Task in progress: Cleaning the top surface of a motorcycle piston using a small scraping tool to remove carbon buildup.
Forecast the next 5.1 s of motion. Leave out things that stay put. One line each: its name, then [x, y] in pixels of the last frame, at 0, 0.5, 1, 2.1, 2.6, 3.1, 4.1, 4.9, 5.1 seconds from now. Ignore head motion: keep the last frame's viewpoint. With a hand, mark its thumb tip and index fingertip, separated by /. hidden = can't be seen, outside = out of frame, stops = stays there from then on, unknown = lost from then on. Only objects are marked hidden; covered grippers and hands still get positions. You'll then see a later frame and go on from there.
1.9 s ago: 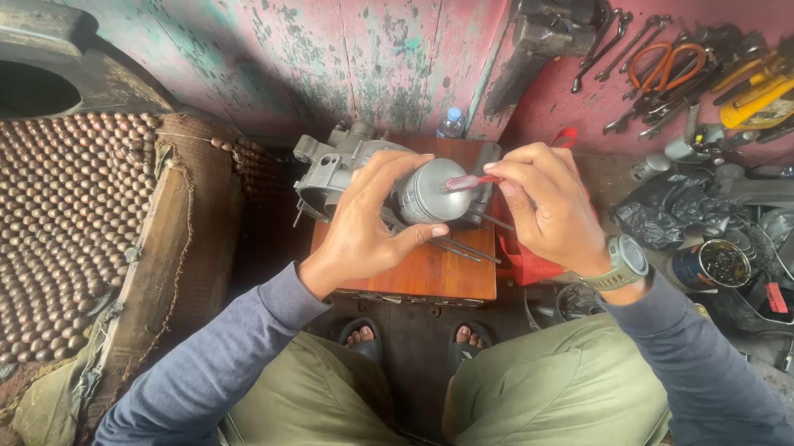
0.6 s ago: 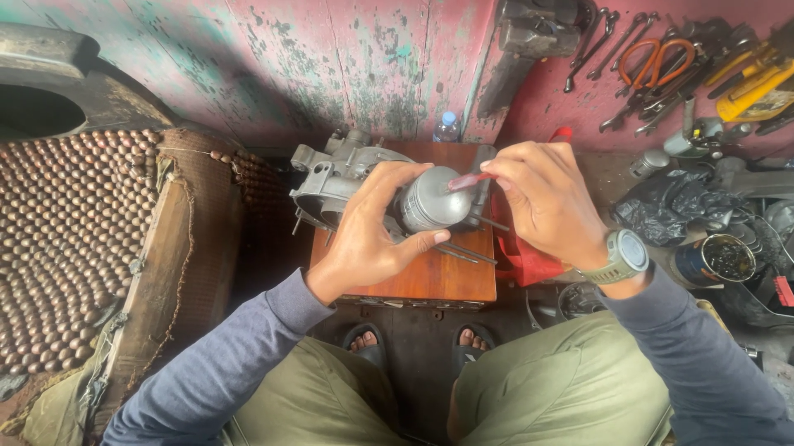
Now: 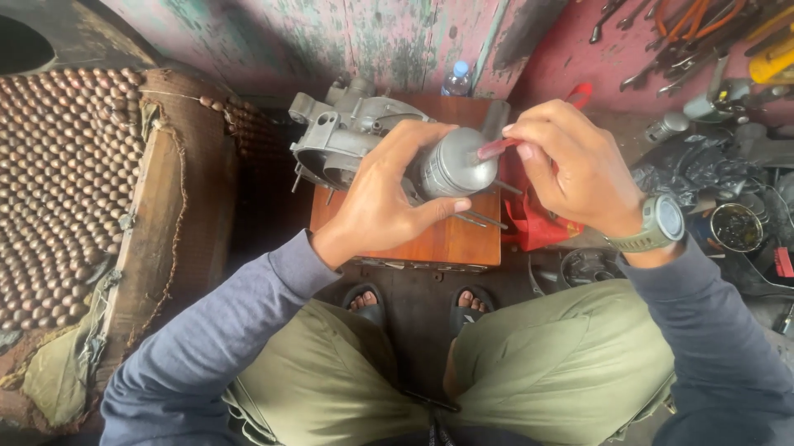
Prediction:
gray metal piston: [457, 164] [459, 162] [453, 160] [452, 155] [452, 152] [453, 151] [449, 157] [424, 149] [424, 155]
red toothbrush: [509, 142] [517, 135] [507, 145] [512, 135] [512, 135] [515, 132] [507, 140] [500, 132] [487, 146]
left hand: [469, 204]/[456, 129] [471, 203]/[459, 127] [463, 199]/[455, 123] [462, 193]/[449, 120] [462, 194]/[448, 119] [462, 192]/[448, 117] [457, 193]/[448, 119] [438, 194]/[420, 116] [437, 199]/[424, 123]
right hand: [520, 145]/[508, 132] [522, 136]/[516, 120] [519, 144]/[508, 135] [520, 135]/[512, 126] [520, 135]/[511, 127] [525, 130]/[514, 122] [520, 136]/[509, 130] [512, 131]/[500, 126] [496, 144]/[485, 139]

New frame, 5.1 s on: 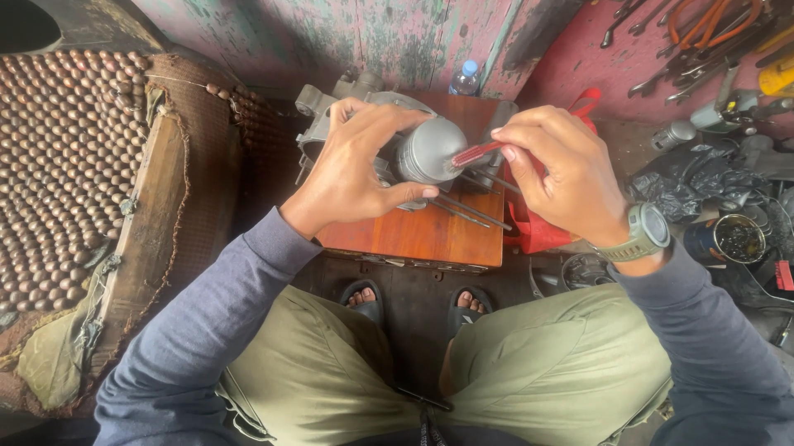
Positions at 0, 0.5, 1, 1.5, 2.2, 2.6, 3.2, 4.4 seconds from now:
gray metal piston: [432, 151] [433, 154] [431, 156] [431, 157] [434, 161] [436, 163] [455, 186] [502, 154]
red toothbrush: [495, 145] [496, 131] [485, 153] [491, 140] [490, 145] [491, 145] [501, 147] [516, 124]
left hand: [443, 196]/[433, 119] [437, 199]/[435, 125] [434, 199]/[430, 130] [435, 199]/[429, 130] [436, 201]/[432, 128] [437, 203]/[434, 119] [456, 223]/[448, 149] [483, 220]/[464, 162]
right hand: [504, 143]/[493, 137] [508, 127]/[496, 124] [498, 145]/[486, 144] [504, 137]/[493, 135] [499, 147]/[487, 139] [501, 147]/[488, 139] [511, 153]/[503, 143] [486, 160]/[519, 148]

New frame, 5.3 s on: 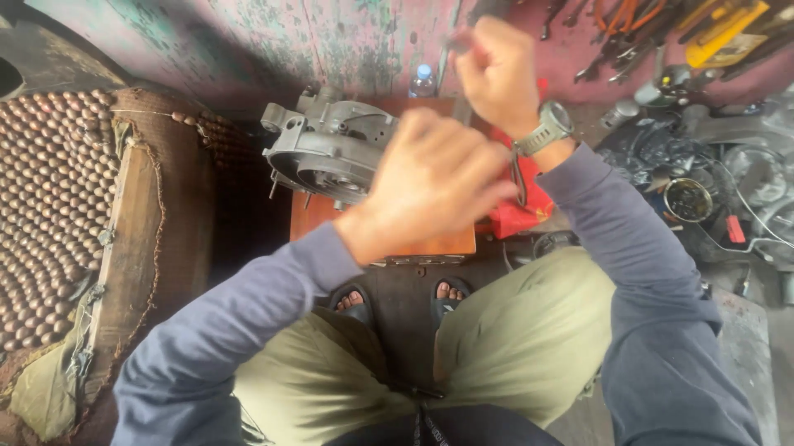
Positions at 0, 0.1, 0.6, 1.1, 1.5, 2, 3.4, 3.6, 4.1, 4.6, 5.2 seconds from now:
gray metal piston: [430, 116] [427, 122] [427, 122] [427, 122] [427, 122] [427, 122] [427, 122] [427, 122] [427, 122] [427, 122] [397, 14]
red toothbrush: [462, 45] [464, 36] [471, 14] [464, 20] [472, 15] hidden [394, 318] [402, 355] [417, 331] [434, 69] [439, 47]
left hand: [520, 181]/[489, 171] [579, 223]/[547, 204] [535, 200]/[529, 213] [573, 248]/[548, 219] [569, 278]/[560, 285] [582, 439]/[576, 437] outside outside outside [348, 26]/[339, 55] [390, 54]/[390, 56]
right hand: [461, 45]/[459, 57] outside/[481, 11] [476, 13]/[481, 25] [475, 32]/[481, 40] [482, 22]/[487, 33] [521, 4]/[523, 16] [343, 346]/[348, 358] [369, 397]/[371, 399] [379, 348]/[374, 373] [426, 75]/[443, 91] [402, 99]/[428, 77]

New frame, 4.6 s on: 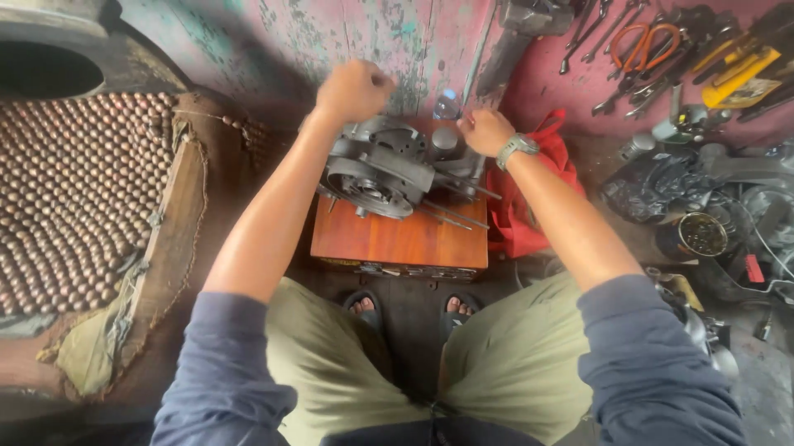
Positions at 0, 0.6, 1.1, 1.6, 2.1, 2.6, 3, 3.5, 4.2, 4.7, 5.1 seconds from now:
gray metal piston: [444, 142] [449, 115] [446, 76] [441, 65] [417, 52] [412, 52] [425, 59] [429, 66] [419, 69] [423, 67] [429, 68]
red toothbrush: [468, 118] [475, 101] [484, 81] [493, 98] [475, 109] [471, 114] [461, 121] [468, 108] [460, 117] stops
left hand: [393, 79]/[382, 104] [431, 109]/[430, 110] [446, 146]/[433, 74] [445, 153]/[435, 93] [430, 142]/[418, 79] [432, 148]/[423, 87] [435, 151]/[427, 91] [437, 155]/[428, 95] stops
right hand: [460, 122]/[474, 138] [435, 142]/[461, 123] [446, 128]/[465, 83] [461, 130]/[467, 90] [490, 107]/[477, 102] [474, 117]/[467, 107] [467, 119]/[462, 115] [476, 107]/[468, 104] [471, 111]/[460, 109] stops

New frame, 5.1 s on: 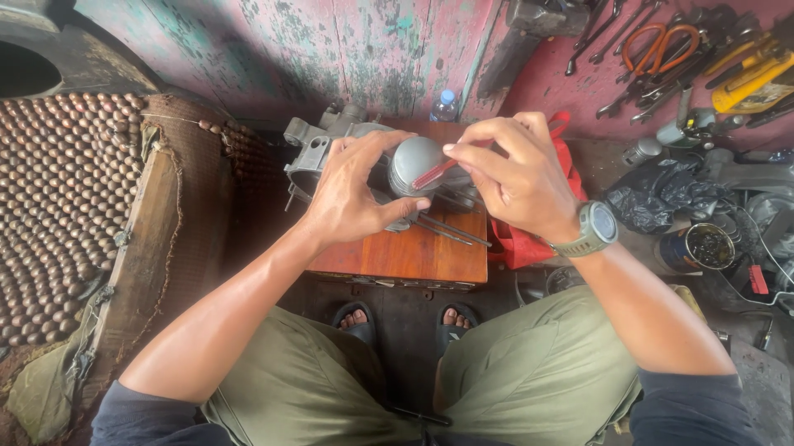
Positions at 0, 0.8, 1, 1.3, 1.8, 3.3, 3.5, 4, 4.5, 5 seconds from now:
red toothbrush: [450, 164] [451, 163] [464, 142] [454, 156] [455, 148] [459, 146] [460, 142] [465, 135] [465, 138] [462, 144]
right hand: [464, 155]/[451, 154] [466, 155]/[452, 152] [478, 141]/[464, 139] [472, 149]/[454, 142] [474, 144]/[463, 143] [479, 144]/[463, 143] [482, 139]/[466, 139] [485, 137]/[468, 135] [485, 139]/[468, 138] [481, 143]/[465, 143]

